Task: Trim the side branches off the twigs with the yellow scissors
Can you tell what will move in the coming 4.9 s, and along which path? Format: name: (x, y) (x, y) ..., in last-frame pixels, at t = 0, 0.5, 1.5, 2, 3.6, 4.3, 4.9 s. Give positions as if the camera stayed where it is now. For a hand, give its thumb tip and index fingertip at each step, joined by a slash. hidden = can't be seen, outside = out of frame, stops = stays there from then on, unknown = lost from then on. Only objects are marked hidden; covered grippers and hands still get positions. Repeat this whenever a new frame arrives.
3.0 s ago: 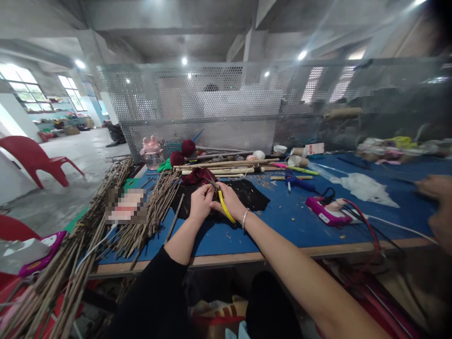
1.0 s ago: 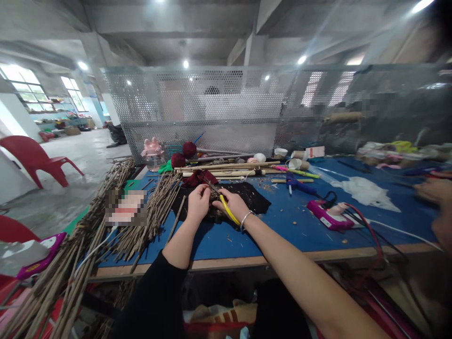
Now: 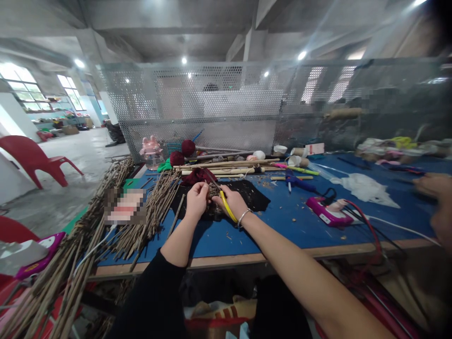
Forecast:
yellow-handled scissors: (222, 195) (220, 197) (221, 198) (222, 195) (231, 192) (234, 189) (231, 188)
straight brown twig: hidden hidden hidden hidden hidden (220, 178) (178, 182)
left hand: (208, 185)/(209, 188) (211, 190)/(212, 190) (208, 188)/(212, 190) (207, 195)/(205, 197) (170, 183)/(169, 189) (219, 188)/(215, 186) (174, 199)/(169, 198)
right hand: (214, 198)/(217, 192) (211, 204)/(215, 190) (211, 201)/(215, 195) (213, 202)/(220, 190) (220, 194)/(224, 187) (225, 190)/(225, 184) (222, 191)/(223, 187)

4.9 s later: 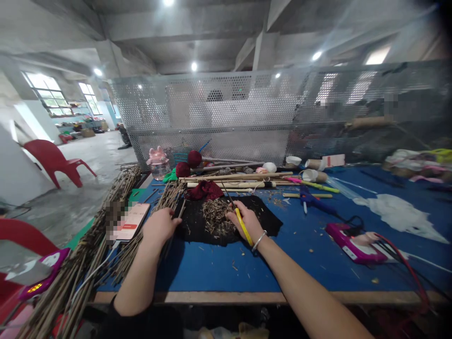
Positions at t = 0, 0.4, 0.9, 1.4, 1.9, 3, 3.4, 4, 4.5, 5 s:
yellow-handled scissors: (238, 213) (236, 214) (235, 217) (236, 216) (236, 216) (253, 214) (261, 214) stops
straight brown twig: (178, 218) (184, 234) stops
pair of thin twigs: hidden hidden hidden (158, 209) hidden (209, 225) (205, 214) (215, 196) (216, 202) (215, 202)
right hand: (228, 213)/(229, 207) (226, 216)/(228, 208) (225, 217)/(226, 210) (226, 217)/(227, 209) (226, 216)/(228, 209) (228, 211)/(223, 207) (218, 203)/(221, 205) (219, 199)/(218, 187) (219, 199)/(218, 200) (218, 203)/(219, 195)

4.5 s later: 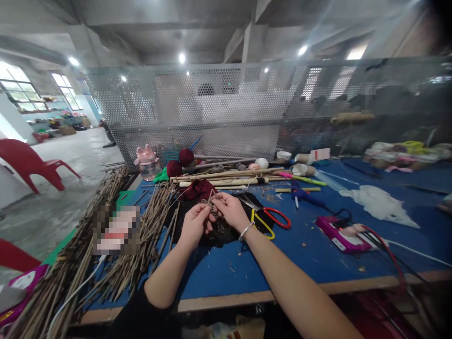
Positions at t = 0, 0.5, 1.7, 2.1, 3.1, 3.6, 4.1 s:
pair of thin twigs: (210, 203) (209, 202) (205, 215) (213, 207) (212, 207) (211, 201) (201, 196)
left hand: (211, 207)/(211, 210) (211, 206)/(211, 210) (201, 201)/(200, 201) (194, 201)/(193, 206) (216, 207)/(219, 213) (214, 205)/(215, 218) (207, 202)/(208, 205)
right hand: (213, 200)/(212, 201) (212, 204)/(213, 195) (206, 212)/(205, 215) (211, 205)/(212, 207) (217, 203)/(213, 199) (213, 201)/(214, 211) (250, 214)/(255, 206)

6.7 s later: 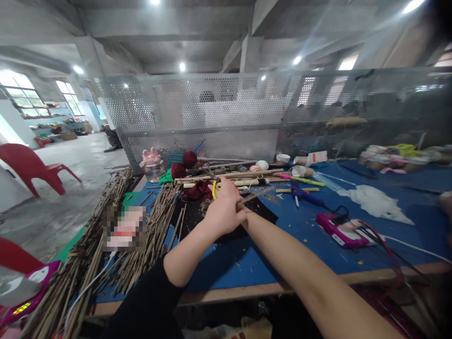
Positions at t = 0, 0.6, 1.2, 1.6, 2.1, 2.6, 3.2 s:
yellow-handled scissors: (215, 188) (232, 203) stops
pair of thin twigs: (244, 202) (208, 196) (210, 201) (211, 202) stops
left hand: (249, 211)/(245, 204) (214, 197)/(217, 202) (223, 204)/(223, 208) stops
right hand: (212, 185)/(220, 181) (221, 210)/(223, 197) (223, 211)/(222, 197) (226, 209)/(222, 196) (226, 206)/(221, 200) (223, 205)/(221, 200) (227, 208)/(221, 200)

